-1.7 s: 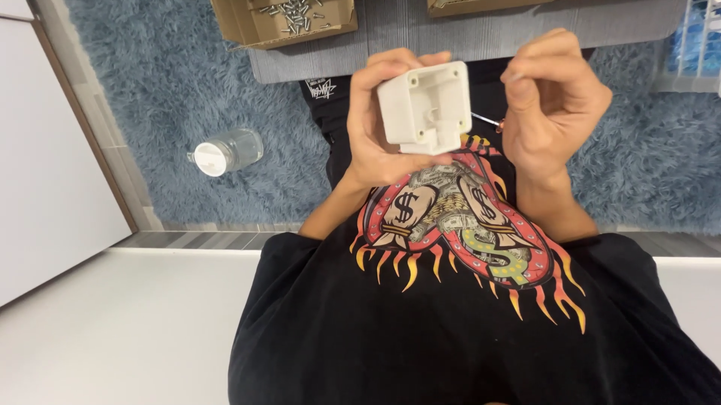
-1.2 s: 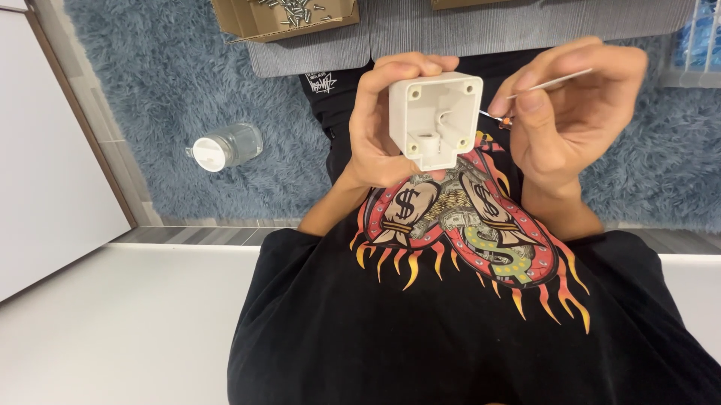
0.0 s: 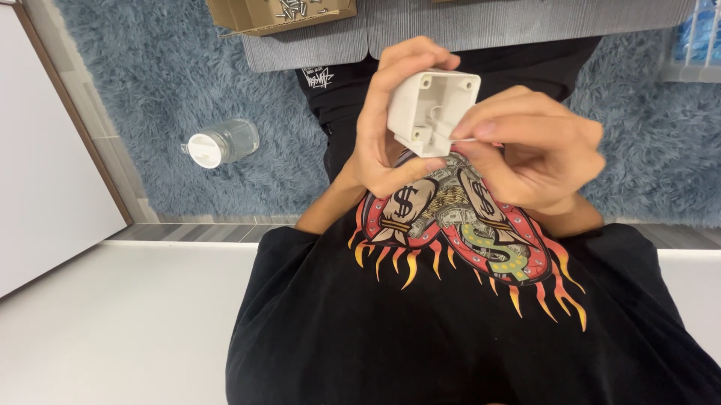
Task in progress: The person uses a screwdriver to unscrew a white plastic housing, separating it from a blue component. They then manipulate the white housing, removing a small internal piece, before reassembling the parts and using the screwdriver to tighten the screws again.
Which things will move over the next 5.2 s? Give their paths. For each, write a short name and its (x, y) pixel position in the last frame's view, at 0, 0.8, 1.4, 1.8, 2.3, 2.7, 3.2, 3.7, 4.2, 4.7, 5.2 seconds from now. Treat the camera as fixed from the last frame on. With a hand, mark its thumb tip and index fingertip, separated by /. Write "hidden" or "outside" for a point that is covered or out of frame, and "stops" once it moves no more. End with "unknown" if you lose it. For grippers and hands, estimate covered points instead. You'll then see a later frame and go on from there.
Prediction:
open white plastic housing: (434, 111) (438, 106) (441, 98) (442, 99) (438, 106) (439, 124) (434, 122) (437, 126) (430, 120) (421, 119) (421, 120)
thin white stick: (464, 139) hidden hidden hidden hidden (452, 113) (445, 108) (450, 113) (455, 133) (433, 141) hidden
left hand: (438, 159)/(430, 63) (451, 151)/(450, 63) (454, 149)/(453, 55) (455, 146)/(455, 52) (446, 158)/(467, 61) (435, 149)/(455, 95) (425, 137)/(451, 93) (425, 140)/(457, 94) (414, 135)/(448, 91) (408, 126)/(443, 90) (409, 128)/(443, 92)
right hand: (454, 138)/(479, 132) (442, 122)/(450, 116) (448, 108)/(452, 110) (447, 108)/(449, 112) (451, 103)/(451, 112) (450, 108)/(462, 100) (460, 94)/(454, 100) (454, 104)/(458, 111) (452, 126)/(468, 125) (435, 139)/(445, 133) (432, 140)/(439, 139)

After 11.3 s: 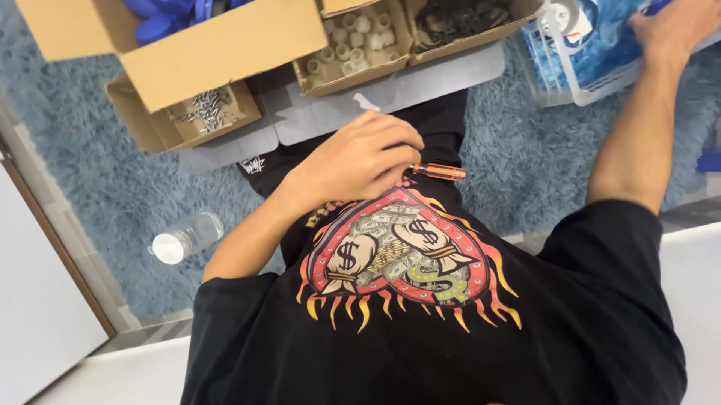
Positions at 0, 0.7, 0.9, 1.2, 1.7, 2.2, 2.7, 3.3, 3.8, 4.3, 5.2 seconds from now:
white housing with blue cover: hidden (393, 134) (328, 147) (313, 137) (311, 131) stops
small white plastic cap nut: hidden hidden (315, 152) (302, 139) (298, 131) (300, 136) (296, 134) (295, 133) stops
left hand: (409, 162)/(412, 162) (347, 161)/(345, 131) (320, 155)/(322, 136) (309, 140)/(306, 131) (316, 142)/(302, 124) (308, 136)/(295, 130) (299, 138)/(301, 128) (295, 138)/(303, 128) (301, 136)/(294, 130) (293, 139)/(294, 131) (301, 136)/(296, 127)

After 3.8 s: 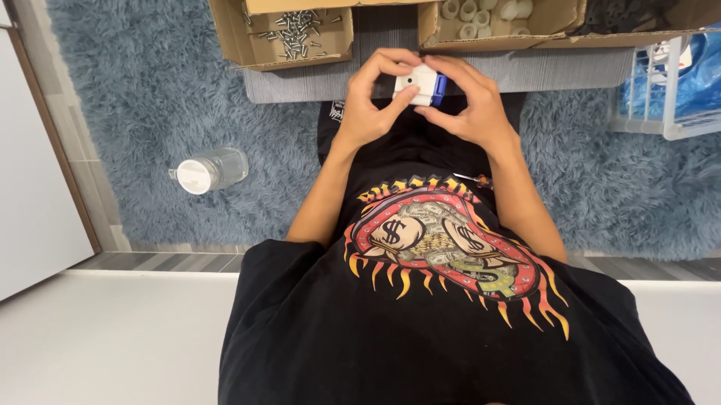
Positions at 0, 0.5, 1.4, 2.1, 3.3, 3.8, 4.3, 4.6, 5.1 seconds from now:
orange-handled screwdriver: (471, 179) (471, 179) (471, 179) (471, 179) (471, 179) (471, 179) (471, 179) (471, 179) (484, 142)
small white plastic cap nut: (409, 81) (408, 78) (406, 81) (404, 81) (391, 55) (455, 40) hidden hidden hidden
left hand: (414, 86)/(410, 76) (405, 86)/(412, 77) (418, 86)/(418, 74) (413, 85)/(423, 74) (380, 59)/(381, 42) (476, 55)/(453, 36) (486, 29)/(482, 21) (434, 86)/(428, 75) (440, 104)/(419, 60)
right hand: (417, 107)/(426, 61) (415, 105)/(425, 59) (414, 105)/(426, 60) (414, 106)/(427, 61) (414, 108)/(427, 62) (415, 106)/(430, 67) (414, 108)/(431, 66) (457, 124)/(467, 87) (492, 164)/(498, 149)

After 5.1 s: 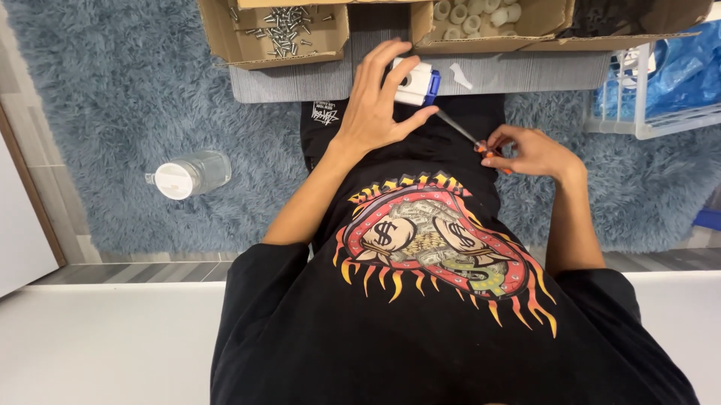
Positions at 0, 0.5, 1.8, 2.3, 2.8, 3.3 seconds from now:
orange-handled screwdriver: (475, 143) (505, 137) (504, 97) stops
white housing with blue cover: (415, 83) (393, 70) stops
left hand: (437, 106)/(417, 61) (412, 87)/(394, 51) stops
right hand: (484, 165)/(488, 150) (537, 149)/(531, 126) (560, 97)/(552, 94) (545, 95)/(539, 97) (537, 109)/(545, 93) (555, 101)/(540, 94)

